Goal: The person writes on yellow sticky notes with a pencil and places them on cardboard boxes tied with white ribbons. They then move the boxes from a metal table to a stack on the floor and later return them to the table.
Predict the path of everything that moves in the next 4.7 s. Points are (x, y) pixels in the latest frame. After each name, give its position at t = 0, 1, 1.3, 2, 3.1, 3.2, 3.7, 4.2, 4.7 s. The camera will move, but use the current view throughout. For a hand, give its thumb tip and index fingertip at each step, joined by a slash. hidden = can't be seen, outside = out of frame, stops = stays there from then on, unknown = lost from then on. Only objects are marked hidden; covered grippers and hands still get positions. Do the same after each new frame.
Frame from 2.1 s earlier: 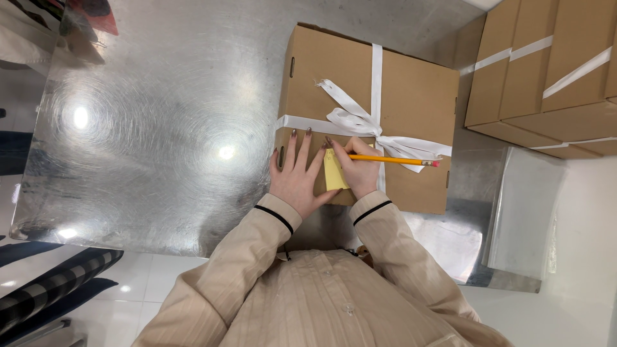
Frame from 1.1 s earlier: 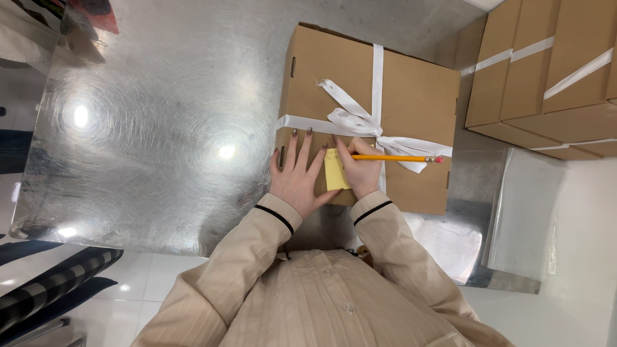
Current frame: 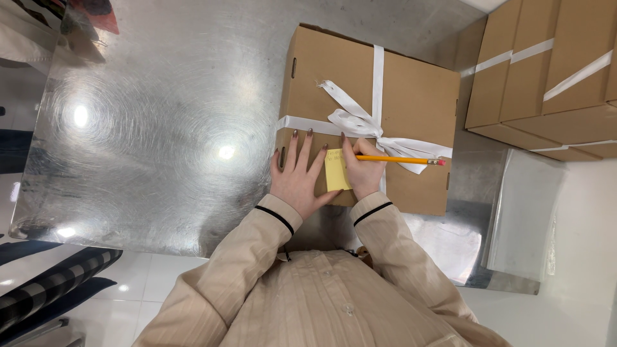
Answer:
orange pencil with red eraser: (391, 159) (421, 152) (391, 176) (239, 98) (228, 73) stops
yellow sticky note pad: (338, 173) (338, 173) (338, 173) (338, 173) (371, 172) stops
yellow sticky note with handwriting: (338, 171) (338, 171) (338, 171) (338, 171) (368, 171) stops
left hand: (339, 191)/(326, 148) (341, 193)/(327, 146) (334, 183)/(320, 164) (248, 116)/(245, 123) (339, 197)/(345, 162) (338, 195)/(344, 160) (335, 187)/(339, 155) stops
right hand: (346, 140)/(353, 161) (366, 129)/(367, 150) (352, 130)/(352, 136) (335, 134)/(340, 105) (363, 185)/(371, 157) (364, 186)/(372, 159) (368, 188)/(374, 165) (365, 190)/(372, 166) (363, 192)/(369, 167)

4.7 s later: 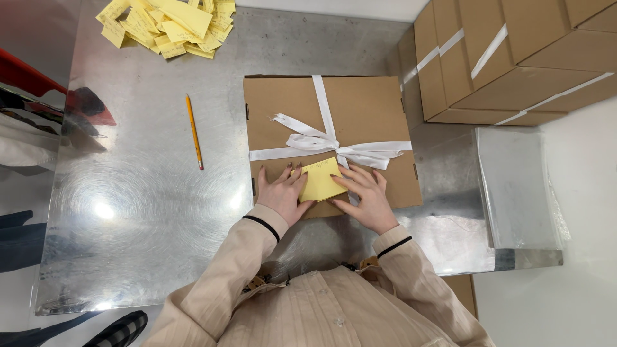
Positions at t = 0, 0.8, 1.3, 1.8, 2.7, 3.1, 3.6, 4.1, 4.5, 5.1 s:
yellow sticky note pad: (321, 181) (314, 191) (311, 191) (310, 190) (318, 181) (318, 181) (318, 181) (308, 188) (304, 187) (311, 182)
yellow sticky note with handwriting: (321, 179) (313, 176) (310, 177) (309, 177) (318, 179) (318, 179) (318, 177) (308, 175) (302, 172) (312, 163)
left hand: (310, 201)/(306, 175) (301, 186)/(296, 169) (303, 215)/(304, 199) (297, 204)/(291, 191) (307, 203)/(309, 178) (307, 203)/(310, 178) (309, 197)/(310, 179) (299, 185)/(296, 168) (304, 222)/(306, 205) (316, 219)/(308, 188)
right hand: (333, 202)/(332, 178) (318, 188)/(319, 189) (319, 185)/(321, 187) (317, 186)/(314, 188) (323, 200)/(321, 184) (324, 199)/(321, 184) (324, 200)/(322, 185) (313, 187)/(310, 185) (311, 179)/(310, 181) (322, 164)/(320, 166)

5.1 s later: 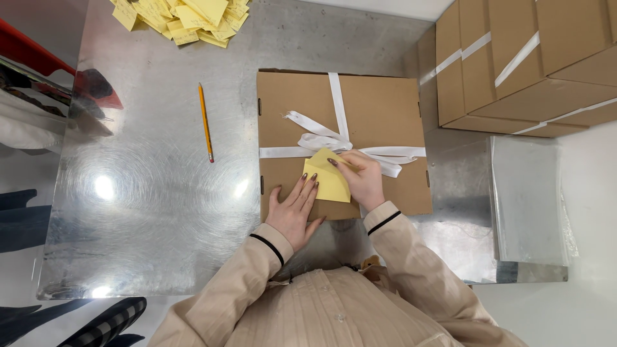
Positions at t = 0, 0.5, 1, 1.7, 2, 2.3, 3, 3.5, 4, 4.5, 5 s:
yellow sticky note with handwriting: (328, 162) (362, 148) (381, 134) (285, 185) (286, 182) (271, 148) (294, 118) (298, 126) (300, 146) (301, 158) (300, 160)
left hand: (324, 218)/(318, 186) (322, 217)/(318, 185) (321, 217)/(317, 193) (282, 177)/(281, 189) (274, 175)/(274, 184) (245, 157)/(258, 167) (281, 167)/(274, 153) (283, 165)/(276, 158) (280, 164)/(278, 153) (279, 164)/(278, 152) (287, 173)/(291, 160)
right hand: (334, 162)/(332, 164) (371, 144)/(369, 147) (392, 136)/(390, 150) (294, 202)/(288, 188) (298, 173)/(295, 154) (297, 151)/(294, 148) (310, 125)/(312, 123) (318, 129)/(318, 125) (315, 141)/(312, 138) (316, 147)/(312, 147) (313, 149)/(311, 148)

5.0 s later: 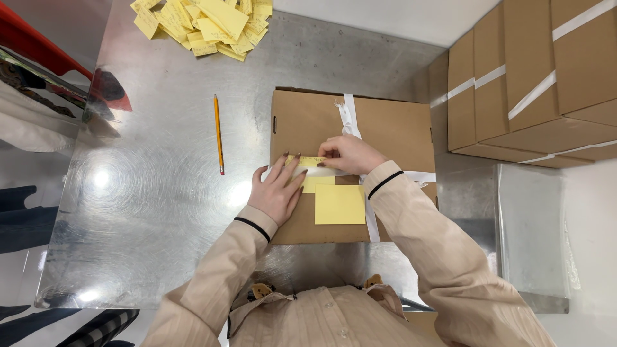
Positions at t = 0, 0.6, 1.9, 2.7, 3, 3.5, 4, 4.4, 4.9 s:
yellow sticky note pad: (339, 204) (339, 204) (339, 204) (339, 204) (339, 204) (346, 209) (345, 215) (343, 221) (277, 208)
left hand: (300, 186)/(305, 173) (300, 186)/(305, 175) (296, 177)/(296, 154) (296, 172)/(292, 148) (299, 185)/(287, 165) (323, 204)/(308, 200) (319, 208)/(312, 208) (317, 208)/(312, 211) (259, 202)/(254, 200)
right hand: (327, 163)/(324, 163) (324, 172)/(324, 145) (329, 171)/(328, 152) (334, 167)/(336, 150) (376, 179)/(375, 164) (359, 214)/(369, 205) (363, 210)/(368, 204) (351, 211)/(358, 198) (293, 191)/(294, 189)

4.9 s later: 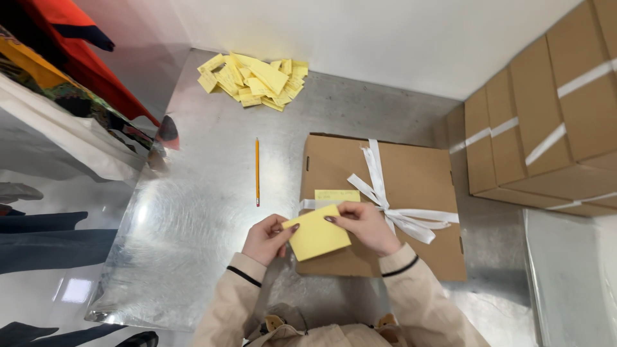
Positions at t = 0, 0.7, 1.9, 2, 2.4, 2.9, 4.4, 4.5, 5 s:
orange pencil with red eraser: (257, 172) (257, 172) (250, 154) (247, 146) (237, 91) stops
yellow sticky note pad: (316, 232) (225, 109) (222, 96) stops
yellow sticky note with handwriting: (337, 199) (337, 199) (337, 199) (337, 199) (337, 199) (337, 199) (335, 243) (326, 255) outside
cardboard box with white ribbon bow: (381, 205) (381, 205) (381, 205) (381, 205) (381, 205) (381, 205) (376, 238) (368, 249) outside
left hand: (295, 230)/(291, 228) (222, 118)/(219, 122) (254, 175)/(252, 177) (255, 166)/(251, 169) (245, 108)/(243, 110) (252, 121)/(245, 124) (316, 286)/(299, 262) (304, 300)/(291, 275) outside
right hand: (329, 220)/(329, 219) (329, 182)/(322, 179) (324, 183)/(316, 182) (325, 182)/(316, 182) (321, 178)/(313, 177) (348, 177)/(342, 168) (458, 281)/(447, 262) (453, 296)/(442, 275) outside

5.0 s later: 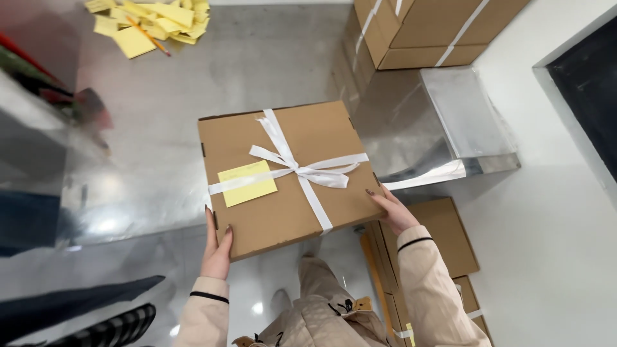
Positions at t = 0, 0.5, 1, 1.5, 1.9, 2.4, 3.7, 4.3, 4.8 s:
yellow sticky note with handwriting: (248, 183) (259, 257) outside outside outside outside outside outside outside
cardboard box with white ribbon bow: (290, 175) (311, 252) outside outside outside outside outside outside outside
left hand: (231, 224)/(207, 204) (238, 304)/(222, 275) outside outside outside outside outside outside outside
right hand: (362, 190)/(372, 176) (399, 268)/(404, 233) outside/(483, 342) outside outside outside outside outside outside

